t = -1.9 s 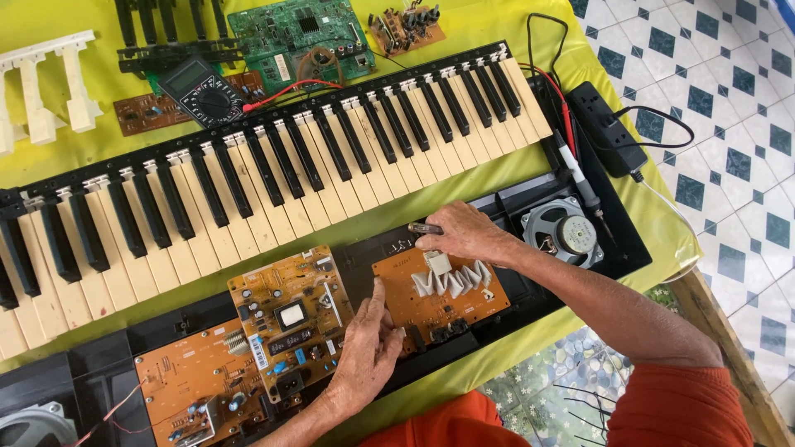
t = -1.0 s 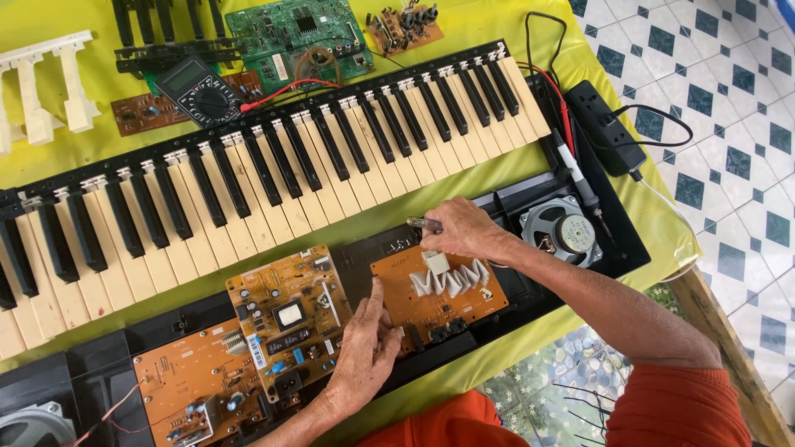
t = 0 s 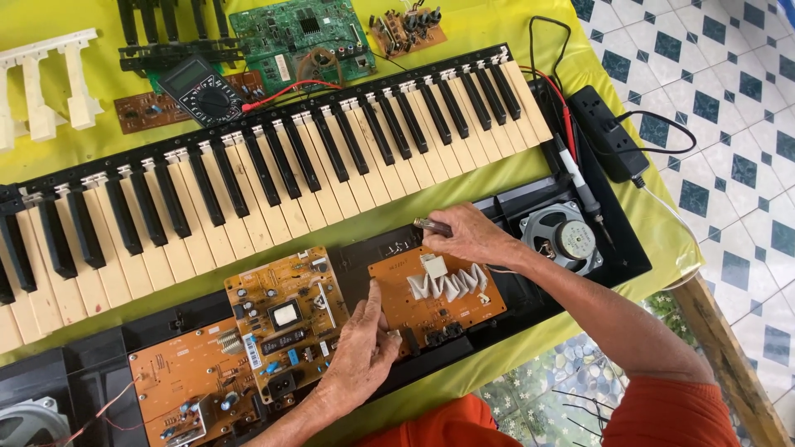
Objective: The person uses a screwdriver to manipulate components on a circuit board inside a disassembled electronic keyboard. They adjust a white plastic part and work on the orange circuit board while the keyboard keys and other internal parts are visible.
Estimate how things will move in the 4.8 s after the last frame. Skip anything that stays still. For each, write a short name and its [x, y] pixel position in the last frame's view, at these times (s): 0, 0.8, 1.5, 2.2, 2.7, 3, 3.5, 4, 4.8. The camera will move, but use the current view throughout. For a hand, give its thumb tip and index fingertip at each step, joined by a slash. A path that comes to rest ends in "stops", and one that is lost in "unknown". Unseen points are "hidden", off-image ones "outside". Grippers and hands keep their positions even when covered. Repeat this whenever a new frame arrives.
small metal screwdriver: [434, 226] [457, 268] [468, 245] [438, 237] [430, 237] [426, 242] [407, 245] [405, 241] [424, 228]
left hand: [395, 339]/[375, 281] [395, 355]/[387, 293] [426, 308]/[439, 267] [426, 312]/[441, 274] [423, 317]/[445, 275] [419, 320]/[446, 273] stops
right hand: [433, 236]/[443, 244] [439, 287]/[432, 261] [462, 255]/[449, 249] [432, 237]/[438, 234] [424, 244]/[430, 247] [421, 246]/[428, 244] [422, 255]/[425, 243] [414, 253]/[430, 243] [418, 250]/[428, 247]

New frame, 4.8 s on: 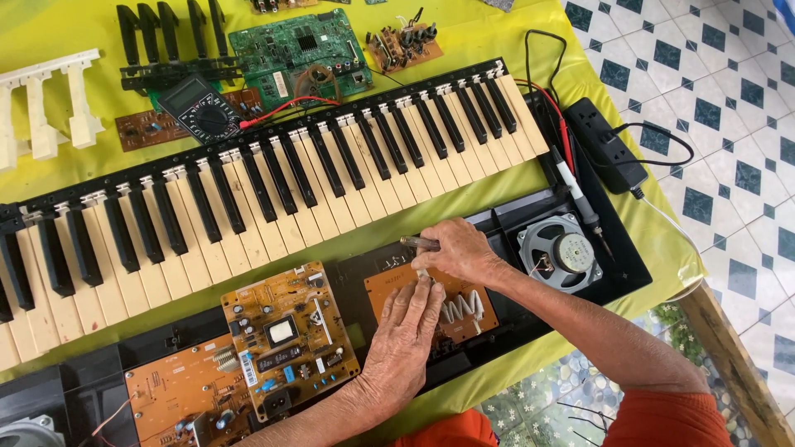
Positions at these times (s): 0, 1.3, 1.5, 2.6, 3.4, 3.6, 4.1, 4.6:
small metal screwdriver: [420, 242] [421, 242] [423, 240] [425, 240] [463, 257] [470, 275] [469, 282] [466, 280]
left hand: [412, 338]/[437, 289] [411, 329]/[439, 282] [413, 317]/[439, 281] [413, 322]/[437, 281] [416, 321]/[435, 281] stops
right hand: [414, 264]/[425, 261] [421, 260]/[430, 260] [425, 260]/[429, 259] [422, 262]/[433, 261] [447, 264]/[443, 248] [447, 279]/[454, 264] [449, 282]/[454, 271] [448, 281]/[451, 270]

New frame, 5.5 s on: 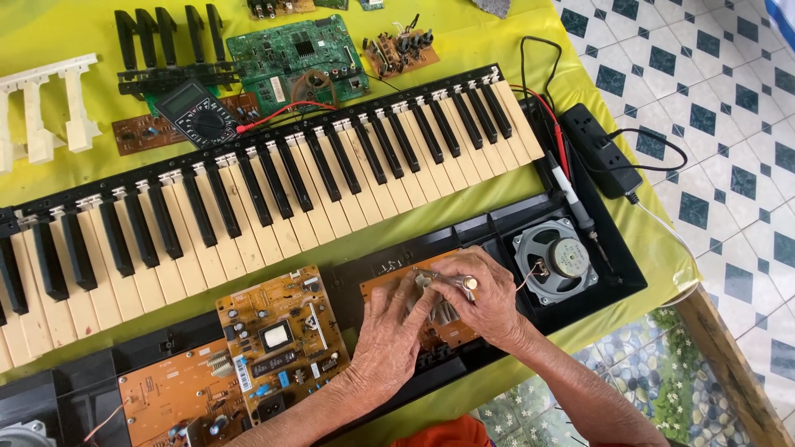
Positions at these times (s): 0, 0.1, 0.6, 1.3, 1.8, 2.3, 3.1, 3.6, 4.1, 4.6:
small metal screwdriver: [455, 282] [454, 282] [455, 281] [453, 281] [449, 277] [449, 282] [446, 275] [431, 275] stops
left hand: [406, 326]/[434, 282] [404, 327]/[433, 283] [397, 281]/[409, 281] [409, 263]/[406, 273] [418, 262]/[408, 270] [414, 263]/[408, 274] [413, 264]/[406, 273] stops
right hand: [429, 282]/[445, 267] [430, 283]/[445, 268] [431, 278]/[442, 271] [430, 278]/[440, 269] [434, 275]/[432, 260] [438, 278]/[441, 265] [428, 275]/[440, 268] [432, 273]/[427, 270] [425, 276]/[420, 270] [430, 273]/[421, 268]

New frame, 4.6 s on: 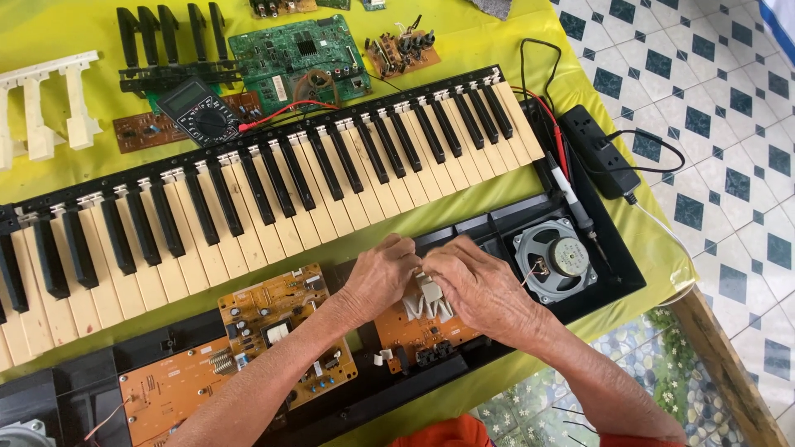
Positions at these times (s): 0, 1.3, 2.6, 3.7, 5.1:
small metal screwdriver: [430, 274] [433, 274] [452, 278] [458, 285] [451, 275]
right hand: [435, 272]/[426, 266] [433, 273]/[430, 266] [433, 273]/[443, 268] [443, 282]/[449, 279] [440, 275]/[446, 270]

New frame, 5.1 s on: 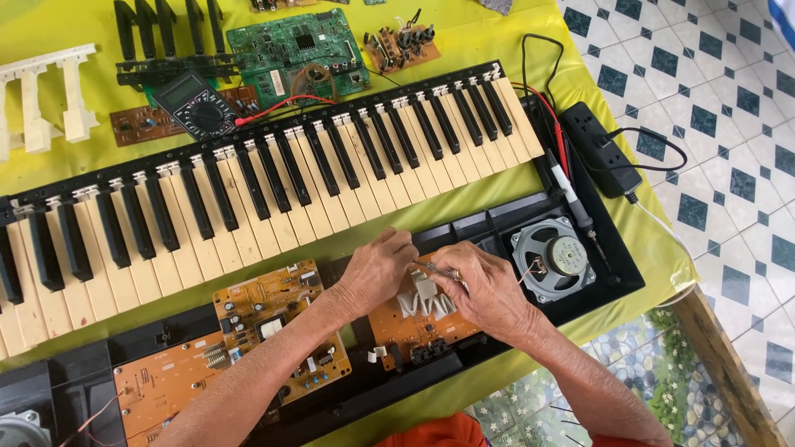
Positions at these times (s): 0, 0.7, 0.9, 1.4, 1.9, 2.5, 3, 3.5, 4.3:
small metal screwdriver: [445, 272] [436, 264] [432, 266] [431, 264] [425, 265] hidden hidden hidden hidden
right hand: [434, 272]/[439, 267] [438, 270]/[442, 264] [436, 269]/[436, 266] [432, 264]/[440, 266] [438, 264]/[437, 265] [438, 254]/[458, 259] [448, 256]/[454, 259] [445, 272]/[447, 270] [456, 277]/[459, 281]

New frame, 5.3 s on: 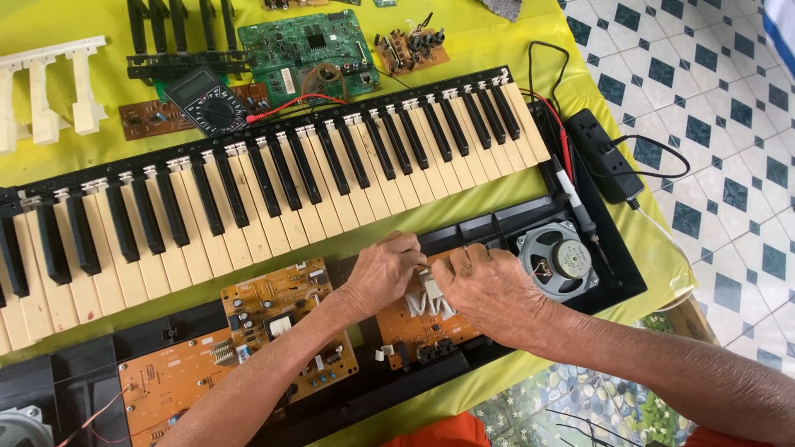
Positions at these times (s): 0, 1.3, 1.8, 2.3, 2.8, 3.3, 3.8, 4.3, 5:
small metal screwdriver: hidden hidden hidden hidden hidden [468, 258] [495, 262] [474, 269] [477, 272]
right hand: [466, 276]/[461, 278] [459, 275]/[460, 273] [453, 272]/[452, 281] [450, 274]/[450, 286] [433, 276]/[438, 277] [470, 258]/[484, 259] [484, 262]/[487, 257] [464, 269]/[464, 264] [467, 272]/[469, 268]

